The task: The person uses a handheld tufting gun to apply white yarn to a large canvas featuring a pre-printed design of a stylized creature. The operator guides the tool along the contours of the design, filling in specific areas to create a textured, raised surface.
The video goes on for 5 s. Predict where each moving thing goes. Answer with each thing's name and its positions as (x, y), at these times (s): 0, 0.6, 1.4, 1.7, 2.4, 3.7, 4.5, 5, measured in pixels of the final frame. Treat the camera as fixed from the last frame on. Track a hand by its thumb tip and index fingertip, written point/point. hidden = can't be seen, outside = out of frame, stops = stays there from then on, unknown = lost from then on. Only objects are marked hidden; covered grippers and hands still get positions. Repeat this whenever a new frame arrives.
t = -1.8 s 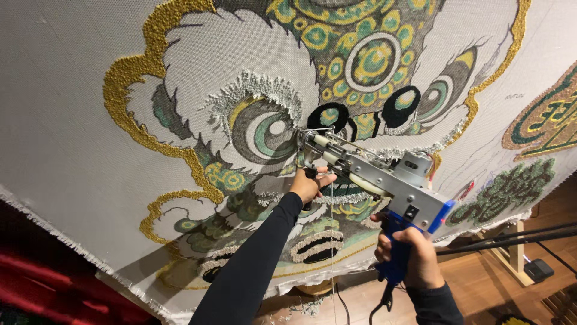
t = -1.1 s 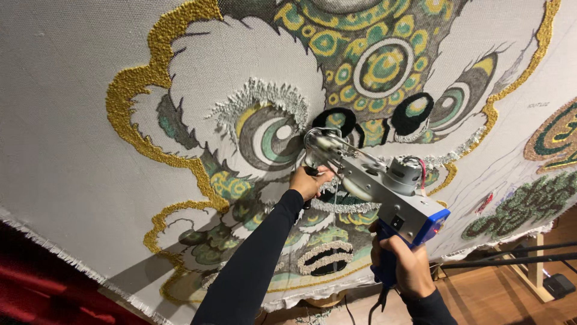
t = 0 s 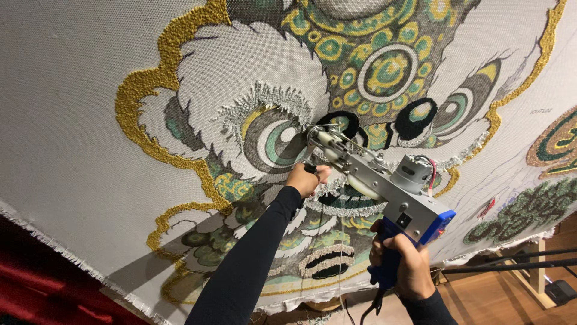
silver and blue tufting gun: (383, 184) (396, 178) (432, 209) (416, 215) (397, 204) (380, 188) (389, 184) (403, 191)
white yarn strand: (341, 244) (348, 224) (356, 254) (349, 261) (344, 256) (341, 251) (338, 239) (351, 237)
left hand: (328, 173)/(328, 171) (335, 166)/(333, 164) (360, 190)/(360, 194) (354, 199)/(354, 200) (344, 193)/(341, 193) (330, 174)/(328, 177) (330, 170)/(327, 169) (346, 178)/(339, 167)
right hand: (389, 239)/(374, 229) (403, 235)/(381, 221) (440, 268)/(420, 250) (427, 272)/(411, 259) (407, 255)/(394, 242) (389, 240)/(391, 230) (388, 233)/(378, 229) (411, 243)/(393, 231)

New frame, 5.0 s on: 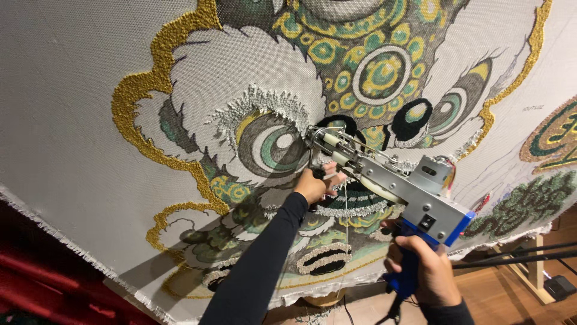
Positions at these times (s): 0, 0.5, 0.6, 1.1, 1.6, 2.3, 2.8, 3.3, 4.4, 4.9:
silver and blue tufting gun: (397, 188) (428, 204) (430, 205) (411, 215) (406, 213) (375, 201) (374, 197) (376, 194) (409, 196) (428, 210)
white yarn strand: (347, 235) (349, 255) (349, 256) (337, 265) (342, 264) (334, 250) (337, 243) (334, 238) (336, 243) (352, 256)
left hand: (341, 176)/(335, 165) (358, 190)/(358, 189) (358, 192)/(359, 191) (351, 204)/(350, 206) (349, 204)/(347, 204) (331, 185)/(331, 184) (331, 178)/(331, 177) (328, 174)/(327, 174) (348, 184)/(349, 185) (361, 198)/(360, 198)
right hand: (403, 239)/(386, 227) (442, 258)/(424, 244) (445, 262)/(421, 245) (427, 266)/(407, 253) (421, 261)/(400, 247) (381, 252)/(384, 243) (381, 250)/(382, 239) (379, 240)/(374, 235) (420, 248)/(412, 239) (442, 264)/(417, 246)

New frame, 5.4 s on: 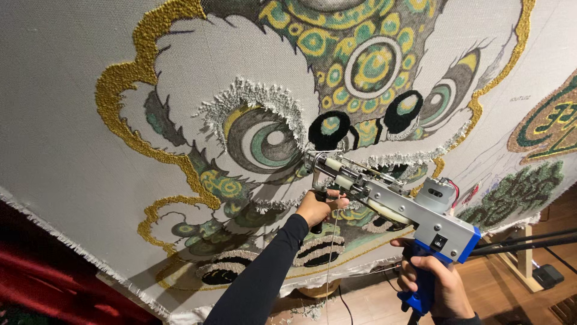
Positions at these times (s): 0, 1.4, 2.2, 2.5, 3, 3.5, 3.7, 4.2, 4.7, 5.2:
silver and blue tufting gun: (402, 208) (372, 188) (375, 189) (393, 187) (421, 200) (414, 209) (407, 208) (399, 205) (370, 194) (372, 191)
white yarn strand: (331, 257) (331, 236) (324, 233) (334, 236) (346, 244) (345, 256) (334, 257) (336, 257) (333, 245) (326, 240)
left hand: (346, 202)/(343, 197) (326, 173)/(322, 170) (330, 173)/(327, 171) (340, 179)/(337, 171) (352, 184)/(352, 185) (351, 201)/(347, 194) (348, 201)/(343, 195) (343, 199)/(337, 193) (323, 181)/(321, 181) (322, 174)/(322, 173)
right hand: (417, 259)/(395, 243) (371, 233)/(361, 228) (374, 235)/(366, 230) (400, 238)/(382, 223) (436, 252)/(410, 237) (428, 263)/(402, 246) (422, 262)/(398, 246) (412, 257)/(389, 242) (371, 239)/(367, 240) (370, 237)/(361, 233)

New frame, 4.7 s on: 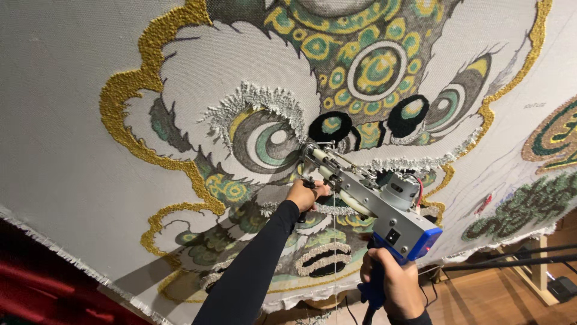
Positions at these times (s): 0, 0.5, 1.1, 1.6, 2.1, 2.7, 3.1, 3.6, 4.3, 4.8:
silver and blue tufting gun: (373, 202) (375, 199) (380, 195) (409, 207) (438, 217) (435, 222) (405, 219) (357, 202) (251, 223) (281, 258)
white yarn strand: (335, 253) (329, 248) (334, 247) (337, 253) (359, 263) (361, 279) (336, 287) (320, 277) (404, 262) (440, 177)
left hand: (326, 188)/(323, 187) (325, 181)/(325, 180) (329, 178)/(326, 180) (346, 193)/(344, 184) (359, 200)/(361, 197) (355, 215)/(357, 213) (331, 232)/(335, 227) (291, 239)/(300, 237) (194, 263)/(199, 262) (213, 289)/(215, 288)
right hand: (374, 249)/(370, 249) (374, 247)/(364, 242) (379, 245)/(367, 238) (422, 262)/(399, 245) (458, 279)/(426, 259) (463, 267)/(434, 265) (518, 248)/(428, 252) (328, 300)/(336, 289) (462, 192)/(463, 190) (489, 47)/(474, 41)

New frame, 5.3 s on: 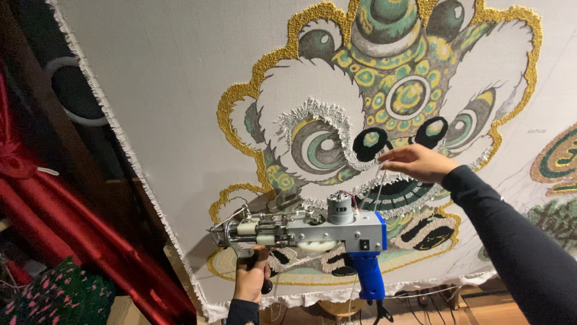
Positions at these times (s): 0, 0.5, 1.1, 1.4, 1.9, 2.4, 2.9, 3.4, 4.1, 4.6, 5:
silver and blue tufting gun: (323, 234) (334, 233) (372, 250) (392, 238) (409, 226) (385, 213) (373, 209) (368, 208) (349, 208) (335, 201) (332, 200)
white yarn strand: (379, 188) (293, 296) (305, 298) (321, 291) (347, 285) (317, 267) (309, 261) (307, 259) (305, 253) (301, 251) (295, 243)
left hand: (266, 251)/(267, 249) (276, 245)/(278, 247) (309, 251)/(314, 248) (335, 234)/(338, 237) (350, 231)/(352, 234) (329, 217)/(326, 214) (323, 203)/(317, 212) (322, 202)/(316, 210) (311, 194)/(297, 203) (286, 189)/(280, 190) (281, 185)/(277, 181)
right hand: (387, 165)/(379, 161) (396, 224)/(378, 207) (405, 277)/(385, 281) (431, 267)/(412, 273) (446, 252)/(419, 260) (406, 244)/(395, 254) (379, 243)/(377, 239) (371, 241)/(373, 236) (347, 235)/(352, 227) (332, 225)/(337, 219) (331, 230)/(335, 222)

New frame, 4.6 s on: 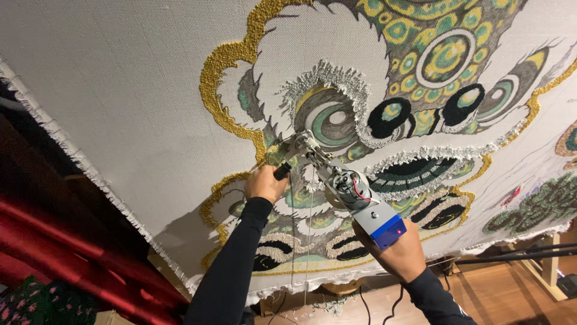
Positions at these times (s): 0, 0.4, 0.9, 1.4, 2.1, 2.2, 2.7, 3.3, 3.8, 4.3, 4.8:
silver and blue tufting gun: (352, 193) (348, 192) (345, 188) (347, 186) (345, 183) (345, 183) (345, 181) (348, 180) (350, 181) (354, 180) (371, 176)
white yarn strand: (308, 248) (302, 240) (307, 241) (316, 235) (308, 237) (307, 236) (309, 234) (309, 233) (313, 214) (312, 226) (311, 237)
left hand: (287, 176)/(279, 177) (280, 172)/(275, 167) (278, 169)/(273, 166) (277, 169)/(270, 164) (275, 167)/(268, 162) (275, 167)/(268, 159) (275, 165)/(267, 160) (274, 165)/(268, 161) (276, 164)/(269, 157) (278, 164)/(267, 153) (301, 167)/(291, 171)
right hand: (355, 230)/(360, 220) (352, 233)/(357, 223) (350, 230)/(352, 221) (349, 226)/(353, 214) (347, 224)/(351, 210) (346, 223)/(349, 210) (347, 222)/(349, 210) (346, 222)/(350, 213) (349, 226)/(352, 219) (349, 224)/(353, 223) (372, 221)/(370, 214)

